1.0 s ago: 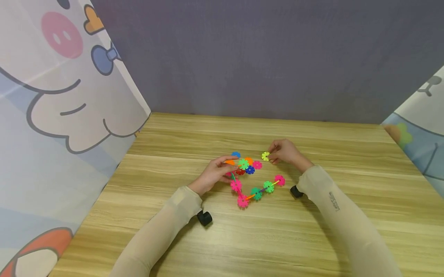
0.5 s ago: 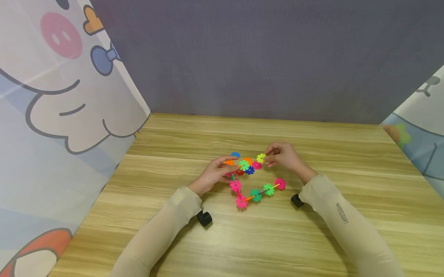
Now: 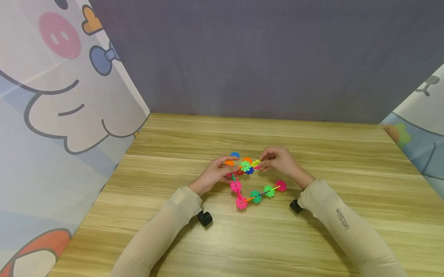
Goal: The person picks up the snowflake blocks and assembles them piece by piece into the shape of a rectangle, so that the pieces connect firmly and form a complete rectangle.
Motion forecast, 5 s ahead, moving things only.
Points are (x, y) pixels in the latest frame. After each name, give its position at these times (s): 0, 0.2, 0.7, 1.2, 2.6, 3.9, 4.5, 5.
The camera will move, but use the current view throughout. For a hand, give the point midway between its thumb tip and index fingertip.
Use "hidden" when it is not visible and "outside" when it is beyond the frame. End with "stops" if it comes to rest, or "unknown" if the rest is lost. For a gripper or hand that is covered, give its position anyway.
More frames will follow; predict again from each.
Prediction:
yellow snowflake block: (256, 163) (255, 164) (253, 164) (252, 166) (248, 166) (242, 168) stops
left hand: (238, 166) (238, 166) (239, 168) (240, 171) (240, 174) (236, 175) stops

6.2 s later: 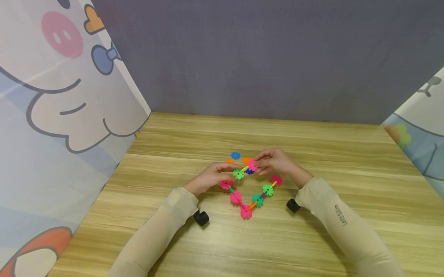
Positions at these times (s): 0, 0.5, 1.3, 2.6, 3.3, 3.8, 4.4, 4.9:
multicolored snowflake block assembly: (237, 198) (234, 199) (232, 202) (230, 201) (227, 203) (223, 204) stops
yellow snowflake block: (245, 168) (244, 169) (243, 173) (239, 171) (233, 172) stops
pink snowflake block: (253, 165) (250, 165) (248, 169) (244, 167) (238, 167) (234, 168) stops
dark blue snowflake block: (250, 172) (250, 172) (250, 172) (250, 172) (250, 172) (249, 169) (256, 167) (261, 167)
left hand: (239, 175) (241, 173) (241, 171) (237, 168) (231, 169) (227, 170) (228, 170) (231, 170)

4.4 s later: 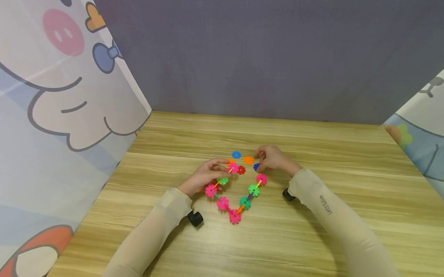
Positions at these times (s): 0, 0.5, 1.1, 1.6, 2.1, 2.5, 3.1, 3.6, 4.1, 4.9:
pink snowflake block: (233, 168) (235, 167) (237, 168) (239, 167) (241, 167) (241, 167) (242, 169) (242, 170) (243, 170) (239, 171)
dark blue snowflake block: (257, 166) (262, 166) (262, 168) (258, 164) (254, 162) (251, 163) (249, 165) (249, 165) (249, 166) (244, 166)
left hand: (229, 170) (232, 169) (234, 169) (235, 168) (236, 167) stops
right hand: (256, 167) (262, 170) (263, 169) (261, 164) (257, 163) (254, 164) (253, 166) (252, 167) (252, 166) (247, 164)

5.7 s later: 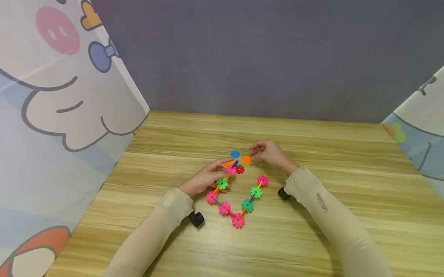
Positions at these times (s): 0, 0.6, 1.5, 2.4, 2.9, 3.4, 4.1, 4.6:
right hand: (250, 156) (248, 159) (249, 162) (250, 161) (249, 159) (245, 159) (245, 159) (242, 162)

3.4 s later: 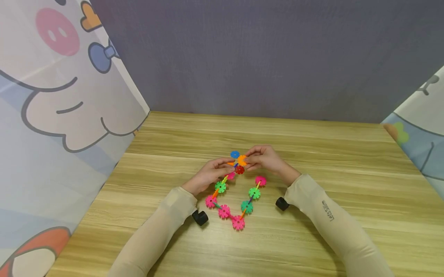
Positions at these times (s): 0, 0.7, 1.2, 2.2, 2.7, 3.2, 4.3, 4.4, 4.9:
pink snowflake block: (231, 176) (232, 176) (231, 176) (229, 178) (225, 174) (223, 171) stops
dark blue snowflake block: (236, 166) (236, 166) (236, 169) (231, 166) (228, 165) (226, 163) stops
orange snowflake block: (242, 160) (241, 160) (239, 162) (235, 162) (230, 158) (229, 157) stops
left hand: (234, 166) (235, 166) (234, 167) (232, 164) (227, 161) (225, 159) stops
right hand: (245, 159) (245, 159) (242, 162) (241, 161) (243, 159) (240, 164) (240, 172) (240, 172) (241, 166)

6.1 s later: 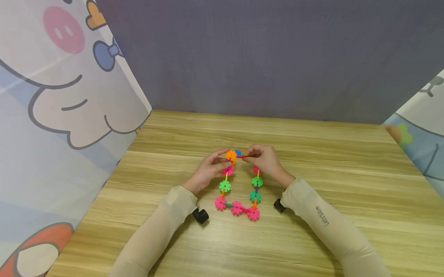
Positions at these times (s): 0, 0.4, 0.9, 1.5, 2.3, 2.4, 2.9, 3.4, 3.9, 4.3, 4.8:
pink snowflake block: (228, 171) (230, 171) (231, 173) (230, 175) (231, 174) (230, 174) (227, 174) (223, 175) stops
dark blue snowflake block: (230, 162) (232, 163) (231, 165) (231, 168) (231, 167) (231, 167) (226, 167) (222, 168) stops
orange snowflake block: (231, 155) (233, 156) (233, 158) (232, 160) (231, 159) (231, 158) (226, 158) (220, 158) stops
red snowflake block: (241, 157) (241, 157) (241, 160) (240, 162) (238, 160) (238, 159) (233, 158) (228, 159) stops
left hand: (230, 157) (231, 157) (230, 161) (230, 163) (231, 162) (230, 161) (228, 158) (223, 159) stops
right hand: (244, 159) (244, 160) (244, 163) (243, 165) (242, 163) (241, 162) (235, 159) (236, 155) (232, 158) (229, 162) (229, 164)

